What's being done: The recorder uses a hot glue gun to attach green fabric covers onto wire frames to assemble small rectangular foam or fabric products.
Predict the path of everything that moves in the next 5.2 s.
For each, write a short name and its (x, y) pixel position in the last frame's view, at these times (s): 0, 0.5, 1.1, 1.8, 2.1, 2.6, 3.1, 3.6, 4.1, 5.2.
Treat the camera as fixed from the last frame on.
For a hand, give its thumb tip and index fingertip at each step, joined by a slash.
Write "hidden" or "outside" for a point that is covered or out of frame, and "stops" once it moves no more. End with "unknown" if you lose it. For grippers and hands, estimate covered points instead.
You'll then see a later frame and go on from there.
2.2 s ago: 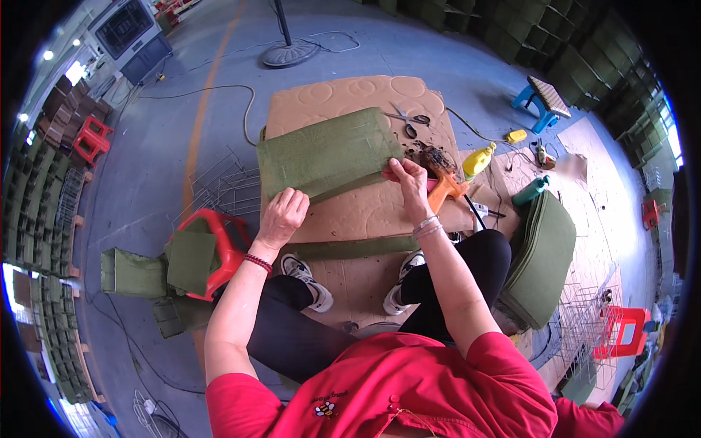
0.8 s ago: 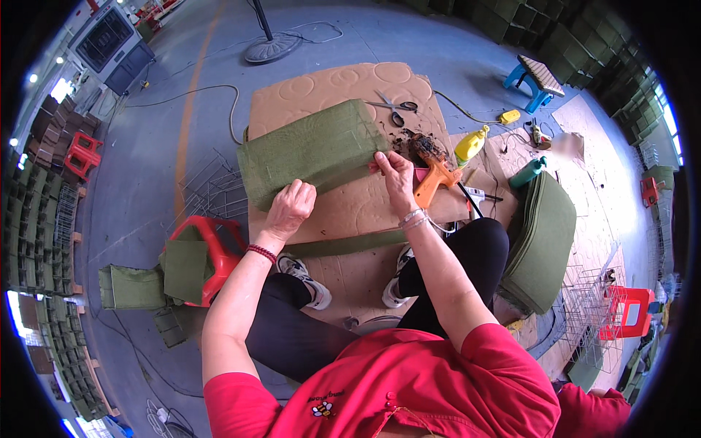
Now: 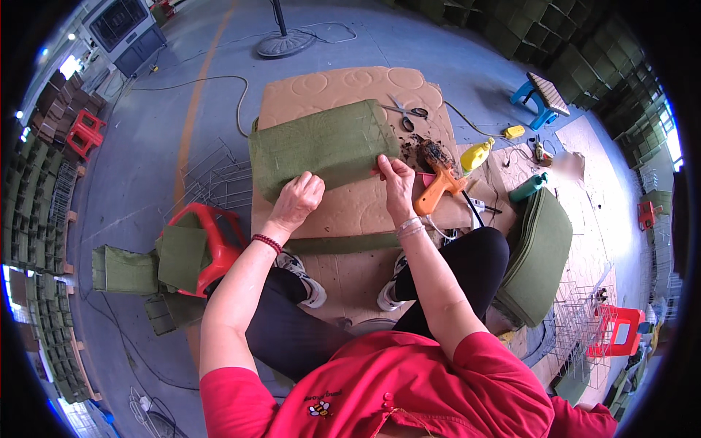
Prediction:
orange hot glue gun: (442, 176) (442, 176) (442, 176) (442, 176) (442, 176) (442, 176) (438, 176) (485, 175) (421, 211) (367, 213)
left hand: (313, 191)/(314, 190) (315, 191)/(316, 191) (313, 192)/(314, 190) (337, 172)/(355, 141) (336, 169)/(358, 148) (339, 170)/(361, 149) (342, 169)/(355, 141) (341, 154)/(347, 134) (331, 143)/(335, 132) (318, 135)/(321, 148)
right hand: (379, 156)/(375, 168) (382, 156)/(377, 167) (368, 158)/(366, 167) (365, 160)/(360, 168) (370, 159)/(365, 168) (385, 161)/(378, 169) (418, 185)/(433, 197) (457, 185)/(458, 165) (403, 236)/(401, 205) (345, 238)/(349, 227)

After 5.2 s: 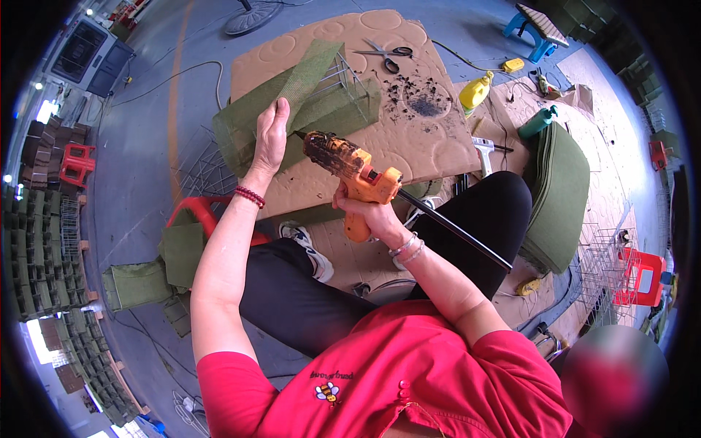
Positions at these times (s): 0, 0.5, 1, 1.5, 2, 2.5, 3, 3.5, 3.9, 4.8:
orange hot glue gun: (356, 171) (365, 169) (370, 168) (367, 168) (378, 164) (386, 161) (397, 157) (409, 153) (416, 152) (359, 169)
right hand: (339, 203)/(341, 190) (345, 200)/(348, 181) (351, 197)/(355, 185) (349, 199)/(351, 184) (360, 193)/(363, 177) (368, 187)/(371, 172) (377, 184)/(382, 163) (387, 177)/(392, 161) (392, 174)/(398, 161) (345, 201)/(346, 182)

